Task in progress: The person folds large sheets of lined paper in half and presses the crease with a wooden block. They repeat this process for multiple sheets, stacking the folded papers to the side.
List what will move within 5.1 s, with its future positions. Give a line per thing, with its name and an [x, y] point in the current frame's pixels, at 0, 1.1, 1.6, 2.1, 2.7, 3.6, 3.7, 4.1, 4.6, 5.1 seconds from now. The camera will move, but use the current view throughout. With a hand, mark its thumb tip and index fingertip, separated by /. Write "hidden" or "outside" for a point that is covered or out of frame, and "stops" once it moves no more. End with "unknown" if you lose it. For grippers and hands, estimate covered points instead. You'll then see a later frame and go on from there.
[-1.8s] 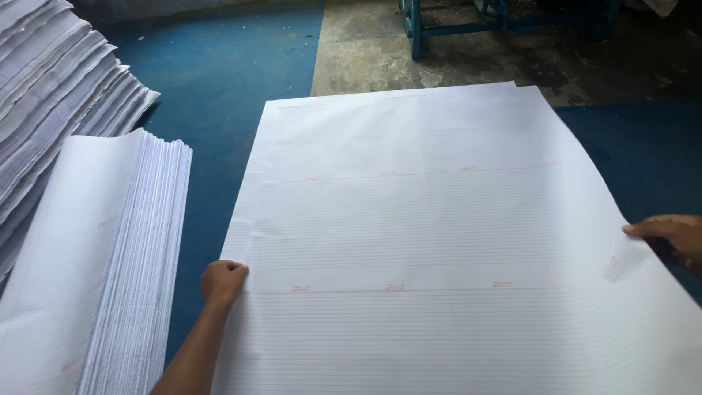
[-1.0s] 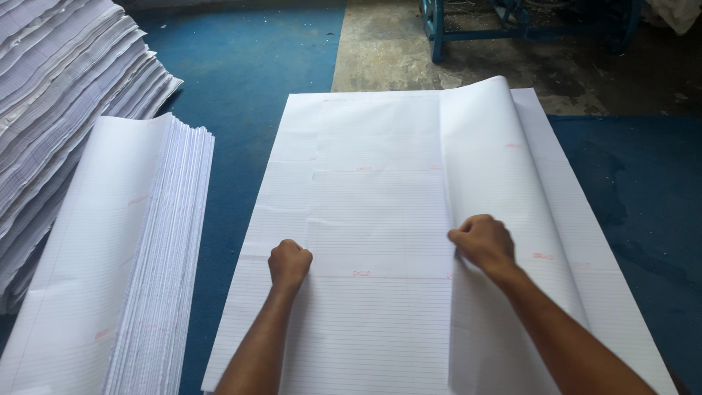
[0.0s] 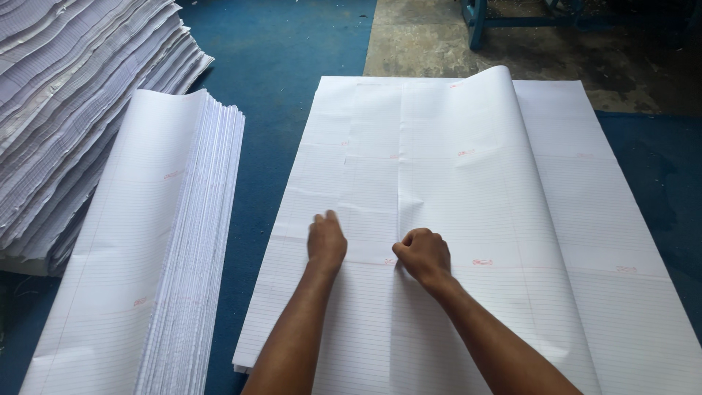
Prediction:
large lined paper sheets (bunch): [444, 230] [447, 229] [446, 227] [430, 226] stops
left hand: [334, 230]/[330, 218] [364, 231]/[358, 228] [365, 229]/[354, 223] [341, 225]/[335, 221] [337, 224]/[330, 224] [341, 234]/[339, 235] [340, 233]/[337, 234] [338, 232]/[334, 234] [334, 229]/[333, 232] [334, 229]/[328, 230]
right hand: [397, 247]/[402, 254] [443, 228]/[454, 213] [557, 224]/[547, 219] [543, 224]/[543, 226] [538, 225]/[542, 227] [516, 216]/[518, 204] [513, 217]/[519, 204] [503, 220]/[520, 203] [497, 222]/[519, 201] [496, 229]/[520, 203]

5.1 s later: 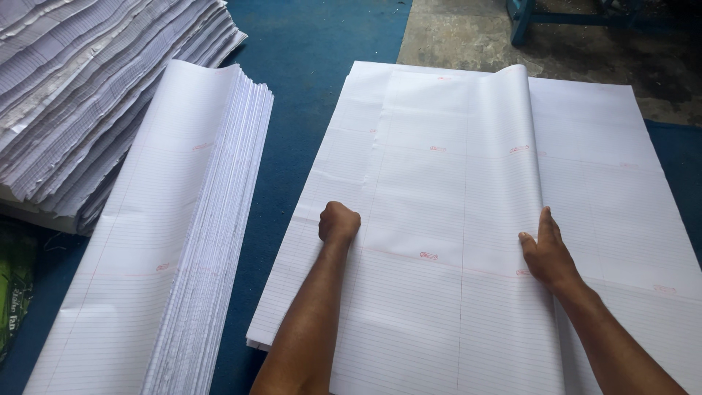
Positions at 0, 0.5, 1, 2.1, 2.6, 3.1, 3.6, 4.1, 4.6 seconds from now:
dark wooden block: hidden hidden hidden hidden hidden outside [556, 220] [533, 237] [533, 239]
left hand: [353, 218]/[347, 218] [357, 218]/[352, 200] [400, 244]/[371, 221] [392, 239]/[409, 214] [396, 235]/[407, 213] [419, 241]/[413, 195] [420, 241]/[416, 201] [422, 241]/[416, 205] [431, 233]/[415, 201]
right hand: [522, 234]/[550, 210] [517, 236]/[523, 214] [545, 235]/[550, 220] outside/[696, 333] outside/[698, 358] outside [553, 230]/[543, 203] [533, 235]/[522, 218] [529, 239]/[522, 220]

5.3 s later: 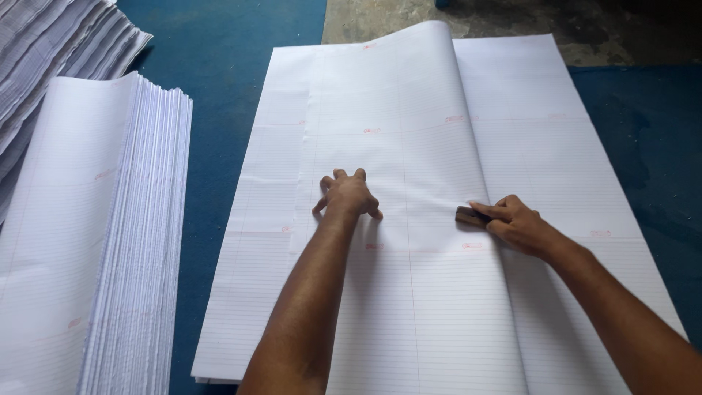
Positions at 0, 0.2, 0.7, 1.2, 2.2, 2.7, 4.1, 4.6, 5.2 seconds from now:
large lined paper sheets (bunch): [392, 214] [391, 214] [393, 214] [393, 214] [390, 209] [389, 211] [393, 198] [393, 202] [390, 206]
dark wooden block: [488, 221] [487, 221] [488, 212] [482, 167] [479, 130] [475, 107] [473, 65] [472, 77] [473, 115]
left hand: [380, 216]/[362, 180] [379, 218]/[360, 175] [379, 217]/[363, 173] [379, 218]/[363, 179] [380, 209]/[373, 156] [379, 215]/[372, 163] [377, 229]/[372, 170] [379, 223]/[374, 163] [378, 214]/[373, 159]
right hand: [488, 228]/[473, 208] [489, 230]/[470, 208] [488, 220]/[472, 200] [481, 174]/[466, 156] [476, 137]/[464, 120] [470, 115]/[461, 98] [463, 65]/[468, 48] [466, 82]/[463, 68] [467, 120]/[459, 103]

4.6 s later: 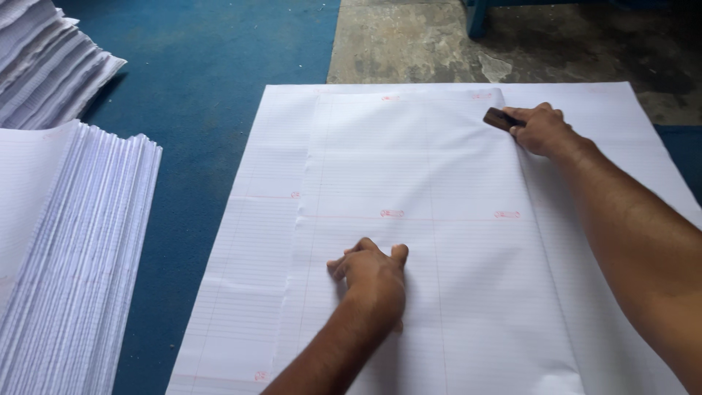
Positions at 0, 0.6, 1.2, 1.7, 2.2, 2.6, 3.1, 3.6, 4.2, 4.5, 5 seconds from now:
large lined paper sheets (bunch): [417, 302] [412, 305] [410, 289] [407, 279] [406, 274] [410, 276] [411, 303] [413, 298] [414, 294] stops
dark wooden block: [514, 125] [519, 177] [525, 225] [526, 257] [539, 309] [540, 309] [541, 316] [551, 356] outside outside outside
left hand: [397, 334]/[391, 242] [396, 320]/[389, 236] [398, 297]/[389, 239] [390, 289]/[381, 235] [389, 285]/[376, 240] [379, 296]/[372, 269] outside/[356, 339] outside/[355, 327] outside/[354, 322] outside/[354, 318] [361, 387]/[352, 313]
right hand: [508, 131]/[502, 113] [511, 183]/[500, 160] [521, 235]/[504, 210] [523, 265]/[503, 240] [536, 321]/[512, 291] [537, 322]/[512, 291] [537, 325]/[513, 296] [546, 367]/[520, 334] outside outside outside

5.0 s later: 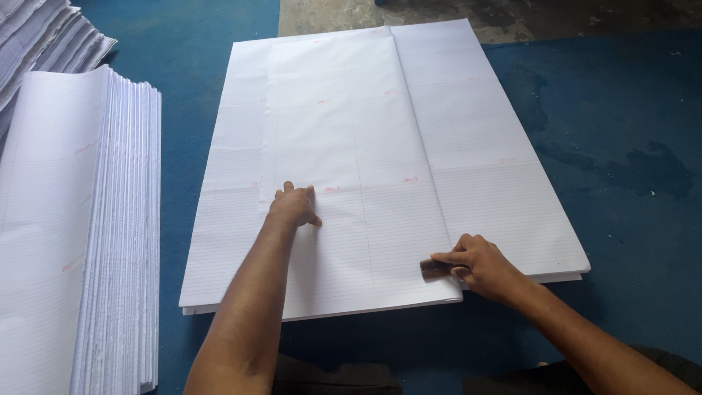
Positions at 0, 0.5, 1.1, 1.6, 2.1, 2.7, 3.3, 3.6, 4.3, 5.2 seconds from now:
large lined paper sheets (bunch): [347, 162] [348, 161] [346, 159] [346, 156] [344, 148] [343, 146] [345, 146] [344, 148] stops
dark wooden block: [455, 268] [452, 258] [454, 246] [452, 238] [443, 215] [453, 244] [458, 265] [459, 268] [503, 196] [512, 205]
left hand: [321, 226]/[311, 187] [322, 224]/[291, 208] [274, 233]/[257, 234] [273, 227]/[257, 229] [275, 217]/[258, 216] [277, 217]/[257, 220] [277, 218]/[256, 221] [277, 219]/[256, 222] [275, 221]/[257, 225] [261, 192]/[257, 191]
right hand: [450, 274]/[433, 259] [445, 264]/[441, 237] [444, 247]/[449, 235] [442, 239]/[448, 233] [436, 218]/[443, 203] [451, 250]/[447, 233] [457, 271]/[449, 254] [457, 275]/[449, 259] [500, 190]/[505, 182] [424, 163]/[440, 159]

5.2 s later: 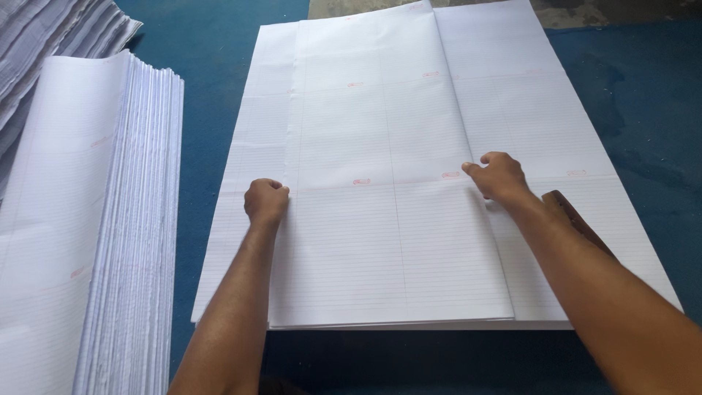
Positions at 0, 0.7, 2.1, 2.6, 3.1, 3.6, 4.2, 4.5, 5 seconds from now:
large lined paper sheets (bunch): [377, 153] [407, 160] [390, 165] [384, 163] stops
left hand: [284, 190]/[280, 189] [317, 197]/[316, 194] [347, 201]/[335, 199] [335, 203]/[337, 200] [334, 197]/[337, 196] [344, 192]/[337, 196] [348, 192]/[335, 189] [346, 195]/[340, 194] [343, 190]/[339, 191]
right hand: [468, 168]/[486, 163] [492, 162]/[490, 161] [418, 187]/[442, 156] [396, 187]/[416, 156] [385, 189]/[404, 158] [387, 185]/[404, 159] [398, 179]/[415, 145] stops

